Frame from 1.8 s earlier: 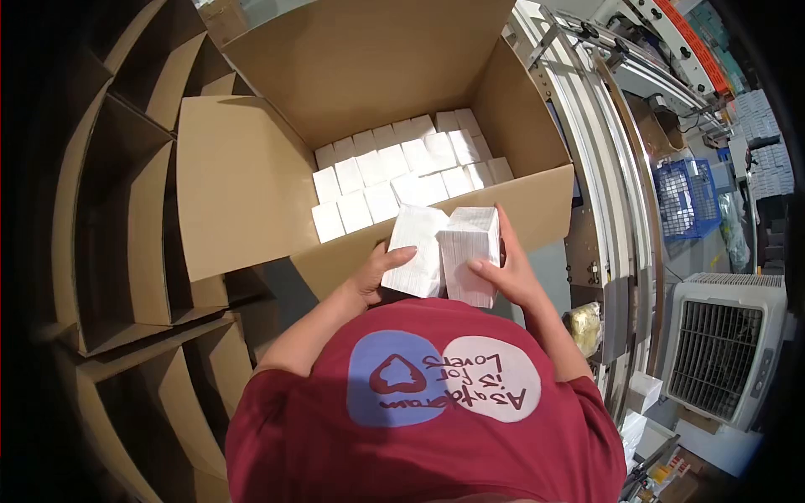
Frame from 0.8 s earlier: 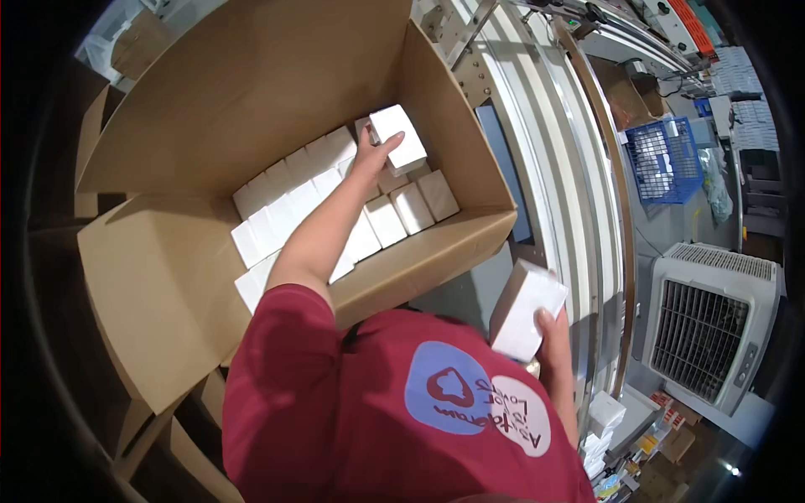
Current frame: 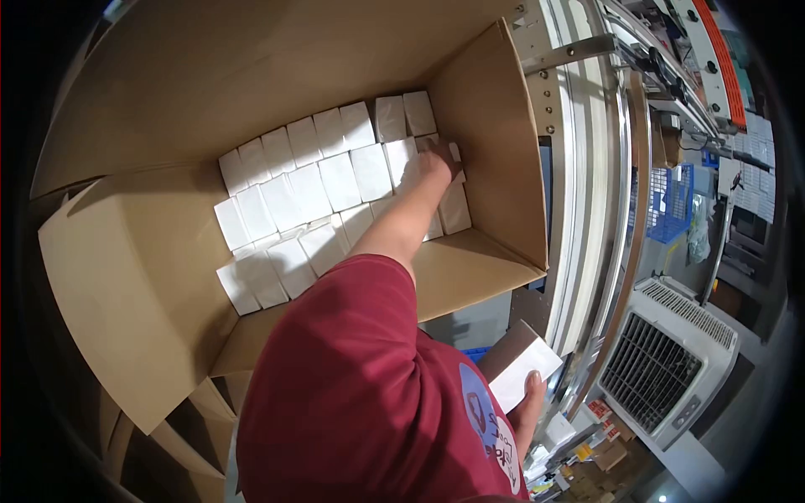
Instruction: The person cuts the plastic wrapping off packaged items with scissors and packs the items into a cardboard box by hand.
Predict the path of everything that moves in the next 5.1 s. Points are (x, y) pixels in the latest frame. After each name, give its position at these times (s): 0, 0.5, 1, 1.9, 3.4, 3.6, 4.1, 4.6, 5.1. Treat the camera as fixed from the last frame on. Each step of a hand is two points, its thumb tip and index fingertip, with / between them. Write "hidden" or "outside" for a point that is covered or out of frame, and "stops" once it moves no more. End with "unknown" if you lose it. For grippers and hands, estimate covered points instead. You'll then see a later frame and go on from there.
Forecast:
white wrapped box: (447, 161) (442, 156) (433, 141) (466, 178) stops
white wrapped box: (519, 366) (522, 368) (517, 378) (540, 368) (569, 356) (566, 355) (558, 352) (569, 352) (559, 356)
left hand: (462, 157)/(444, 142) (446, 161)/(443, 154) (440, 152)/(441, 149) (482, 164)/(485, 155) (589, 350)/(596, 314) (583, 335)/(590, 307) (578, 318)/(602, 324) (582, 319)/(587, 313) (578, 310)/(588, 318)
right hand: (533, 375)/(539, 356) (536, 379)/(536, 361) (530, 390)/(528, 376) (548, 385)/(586, 354) (610, 380)/(601, 377) (613, 383)/(596, 381) (612, 378)/(598, 367) (579, 405)/(621, 363) (577, 410)/(620, 367)

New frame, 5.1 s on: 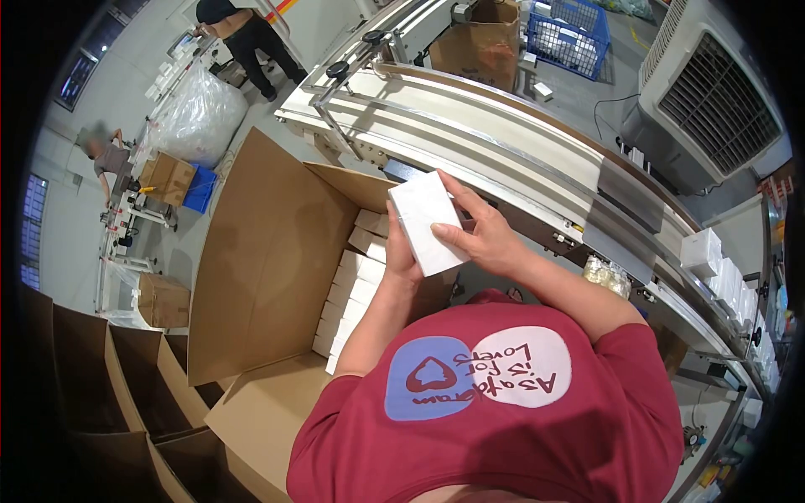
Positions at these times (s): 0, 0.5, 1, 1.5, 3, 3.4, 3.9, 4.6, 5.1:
white wrapped box: (428, 224) (420, 208) (484, 235) (598, 267) (625, 269) stops
white wrapped box: (701, 253) (701, 253) (701, 253) (701, 253) (466, 233) (403, 257) (402, 258) (448, 266) (543, 297)
left hand: (385, 202)/(432, 187) (384, 206)/(401, 188) (468, 225)/(472, 200) (599, 268)/(590, 259) (469, 247)/(453, 214) (396, 276)/(350, 240) (379, 280)/(365, 242) (406, 266)/(439, 256) (550, 326)/(543, 287)
right hand: (437, 227)/(442, 174) (436, 229)/(456, 172) (512, 228)/(517, 204) (636, 251)/(639, 244) (497, 251)/(508, 197) (419, 244)/(423, 234) (414, 239)/(421, 244) (464, 250)/(466, 250) (566, 344)/(596, 295)

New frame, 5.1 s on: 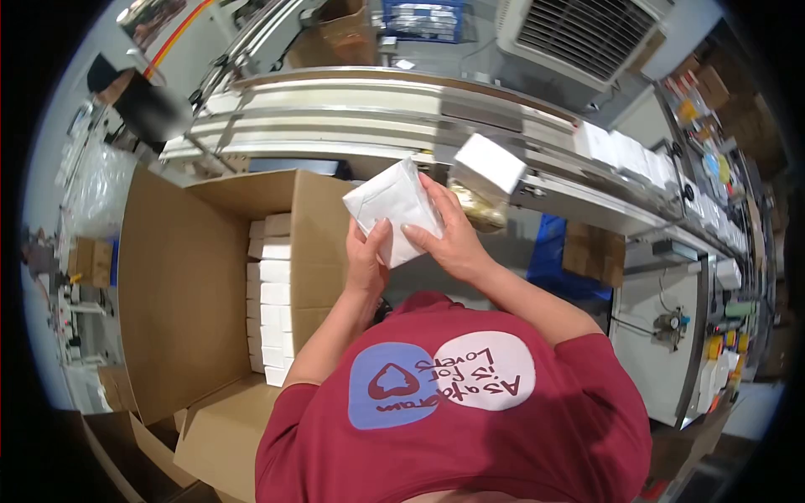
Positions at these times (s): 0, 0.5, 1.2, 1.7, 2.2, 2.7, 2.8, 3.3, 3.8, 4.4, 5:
white wrapped box: (394, 213) (558, 251) (577, 249) (521, 216) (450, 170) (459, 164) (453, 165) (496, 150) (486, 147) stops
white wrapped box: (592, 141) (592, 141) (592, 141) (592, 141) (590, 142) (576, 135) (578, 134) (571, 132) (567, 131) stops
left hand: (385, 221)/(377, 196) (568, 258)/(554, 222) (585, 240)/(574, 224) (537, 199)/(526, 184) (459, 138)/(454, 142) (485, 132)/(467, 144) (476, 129)/(449, 132) (530, 118)/(519, 87) (570, 124)/(550, 116) (564, 127)/(545, 110) (577, 125)/(566, 103)
right hand: (406, 230)/(423, 177) (598, 246)/(569, 239) (618, 253)/(606, 233) (596, 173)/(609, 165) (584, 148)/(603, 137) (571, 137)/(595, 127) (576, 135)/(602, 126) (583, 131)/(582, 144) (582, 131)/(576, 131) (619, 159)/(637, 142) (638, 143)/(650, 134)

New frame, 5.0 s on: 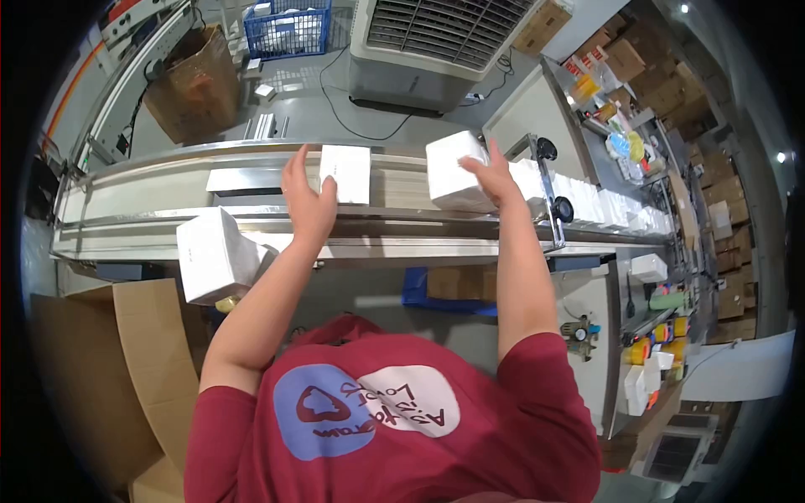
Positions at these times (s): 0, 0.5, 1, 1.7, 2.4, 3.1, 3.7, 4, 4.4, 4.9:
white wrapped box: (453, 170) (356, 180) (181, 263) (115, 438) (95, 415) (75, 404) (84, 413) (86, 413) (84, 416) (93, 409)
white wrapped box: (482, 166) (421, 165) (250, 192) (97, 381) (79, 357) (82, 348) (81, 380) (77, 389) (77, 391) (85, 392)
left hand: (328, 178)/(308, 151) (346, 193)/(326, 156) (138, 312)/(140, 276) (117, 463)/(107, 439) (95, 428)/(87, 401) unknown
right hand: (461, 162)/(493, 139) (442, 165)/(397, 144) (246, 205)/(210, 200) (91, 376)/(86, 382) (69, 349)/(74, 345) (76, 334)/(80, 343) (79, 360)/(76, 348) (78, 385)/(75, 376) (76, 382)/(80, 382) (82, 390)/(87, 387)

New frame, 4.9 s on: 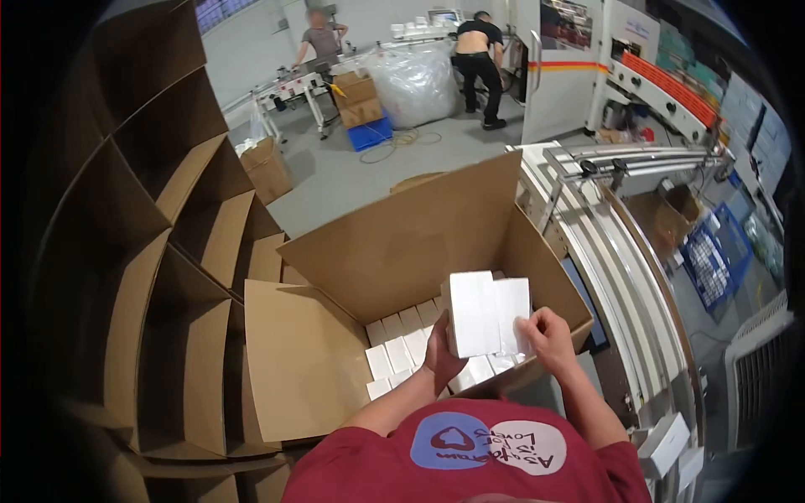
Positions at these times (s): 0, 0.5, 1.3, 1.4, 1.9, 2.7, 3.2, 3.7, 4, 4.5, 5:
white wrapped box: (472, 313) (407, 321) (386, 324) (388, 327) (382, 326) (352, 212) hidden hidden hidden hidden hidden
white wrapped box: (509, 316) (466, 252) hidden hidden hidden hidden hidden hidden hidden hidden hidden
left hand: (450, 313)/(470, 302) (384, 324)/(407, 309) (369, 329)/(381, 320) (374, 333)/(386, 326) (363, 334)/(381, 324) (371, 326)/(393, 323) (383, 333)/(396, 330) (402, 345)/(411, 343) (461, 374)/(465, 364) outside outside
right hand: (523, 320)/(530, 331) (492, 246)/(502, 261) (389, 311)/(400, 312) (397, 316)/(406, 319) (392, 315)/(404, 321) (362, 179)/(367, 187) (372, 230)/(369, 225) outside/(375, 488) unknown

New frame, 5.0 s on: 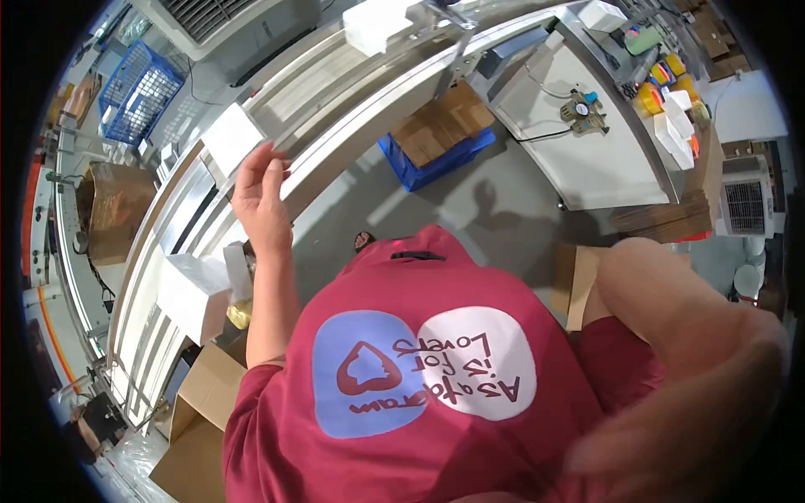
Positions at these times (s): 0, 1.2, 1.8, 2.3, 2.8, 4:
white wrapped box: (371, 25) (370, 42) (331, 28) (285, 59) (282, 55) (283, 84)
white wrapped box: (402, 13) (408, 5) (387, 2) (324, 24) (323, 31) (314, 66)
white wrapped box: hidden outside (415, 1) (363, 30) (363, 30) (352, 38)
white wrapped box: hidden outside outside (392, 13) (390, 13) (378, 26)
left hand: (274, 162)/(271, 145) (406, 12)/outside (384, 51)/outside (332, 64)/(323, 33) (325, 72)/(309, 45) (324, 51)/(279, 58)
right hand: outside outside outside outside (386, 22)/outside (347, 37)/(349, 9)

